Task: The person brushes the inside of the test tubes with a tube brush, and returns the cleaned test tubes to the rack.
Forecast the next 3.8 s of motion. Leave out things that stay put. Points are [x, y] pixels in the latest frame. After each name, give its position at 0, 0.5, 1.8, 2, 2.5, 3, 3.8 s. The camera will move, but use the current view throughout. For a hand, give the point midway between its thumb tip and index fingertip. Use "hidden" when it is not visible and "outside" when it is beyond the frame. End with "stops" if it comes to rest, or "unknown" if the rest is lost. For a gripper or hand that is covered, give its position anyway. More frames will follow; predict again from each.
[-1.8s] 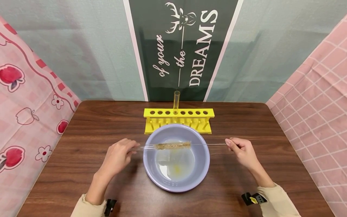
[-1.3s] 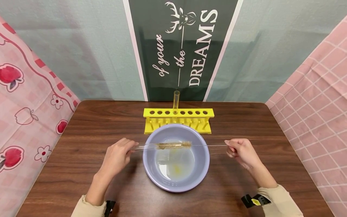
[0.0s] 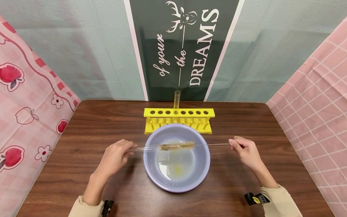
wire tube brush with tan bristles: [194, 145] [195, 145] [198, 147] [198, 147] [199, 146] [210, 145] [206, 144]
clear glass test tube: [149, 148] [148, 149] [146, 151] [145, 151] [143, 152] [130, 152] [141, 150]
left hand: [135, 152] [134, 152] [133, 154] [132, 154] [130, 155] [119, 156] [127, 154]
right hand: [236, 147] [238, 149] [243, 148] [241, 148] [241, 148] [252, 147] [249, 148]

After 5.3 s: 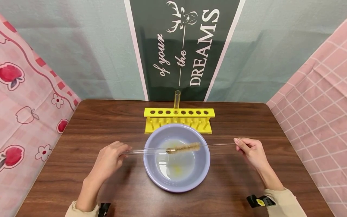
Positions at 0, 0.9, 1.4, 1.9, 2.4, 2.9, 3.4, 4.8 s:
wire tube brush with tan bristles: [200, 146] [174, 149] [168, 147] stops
clear glass test tube: [144, 152] [159, 149] [165, 147] stops
left hand: [130, 154] [146, 152] [150, 151] [151, 152] [150, 152] [150, 152] [151, 151] [149, 150]
right hand: [242, 146] [215, 152] [209, 151] [208, 152] [209, 156] [211, 151] [214, 150] [211, 156]

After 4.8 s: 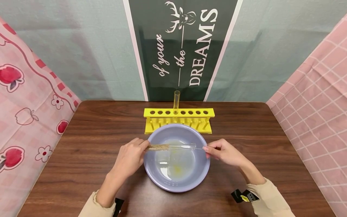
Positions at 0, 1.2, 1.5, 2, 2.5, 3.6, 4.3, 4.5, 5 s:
wire tube brush with tan bristles: [169, 147] [170, 151] [171, 151] [172, 149] [174, 149] [176, 151] [179, 150] stops
clear glass test tube: [164, 147] [165, 152] [164, 152] [164, 150] [164, 149] [157, 153] [154, 151] stops
left hand: [148, 150] [150, 159] [150, 158] [149, 154] [148, 152] [143, 159] [139, 157] stops
right hand: [210, 156] [212, 152] [214, 155] [216, 153] [219, 152] [218, 154] [224, 153] stops

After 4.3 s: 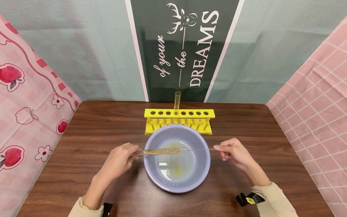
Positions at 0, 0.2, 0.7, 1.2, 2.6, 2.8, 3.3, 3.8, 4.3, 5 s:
wire tube brush with tan bristles: [179, 151] [180, 151] [179, 150] [177, 150] [186, 151] [188, 150] [207, 141] [202, 147] [197, 152] [198, 156]
clear glass test tube: [154, 152] [153, 152] [154, 151] [155, 152] [152, 153] [152, 153] [130, 147] [124, 119] [128, 99] [143, 91]
left hand: [140, 157] [139, 157] [138, 155] [137, 156] [135, 157] [135, 157] [116, 153] [122, 132] [140, 112] [153, 105]
right hand: [224, 154] [225, 154] [223, 155] [220, 156] [230, 154] [233, 153] [251, 150] [246, 152] [240, 153] [240, 156]

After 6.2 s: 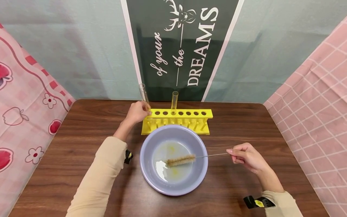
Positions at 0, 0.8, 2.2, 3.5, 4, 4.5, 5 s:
wire tube brush with tan bristles: [195, 158] [195, 158] [195, 158] [195, 156] [196, 157] [197, 156] [198, 151]
clear glass test tube: [173, 107] [173, 107] [173, 107] [173, 107] [174, 107] [175, 93] [164, 104]
left hand: [152, 112] [152, 112] [148, 112] [178, 109] [178, 109] [179, 98] [166, 108]

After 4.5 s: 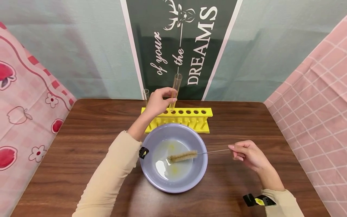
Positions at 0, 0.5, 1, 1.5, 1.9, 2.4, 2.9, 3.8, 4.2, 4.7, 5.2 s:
wire tube brush with tan bristles: [197, 154] [198, 149] [198, 142] [202, 135] [200, 137] [197, 140] [189, 140] [168, 140] [163, 140] [167, 138] [168, 139]
clear glass test tube: [175, 92] [163, 102] [143, 130] [137, 137] [138, 138] [137, 140] [138, 141] [154, 141] [160, 140] [165, 138] [166, 139]
left hand: [179, 97] [166, 107] [143, 132] [140, 139] [143, 140] [142, 142] [144, 143] [158, 142] [166, 142] [157, 138] [150, 141]
right hand: [239, 153] [241, 151] [243, 148] [245, 144] [242, 145] [238, 146] [229, 146] [207, 147] [201, 147] [205, 143] [205, 144]

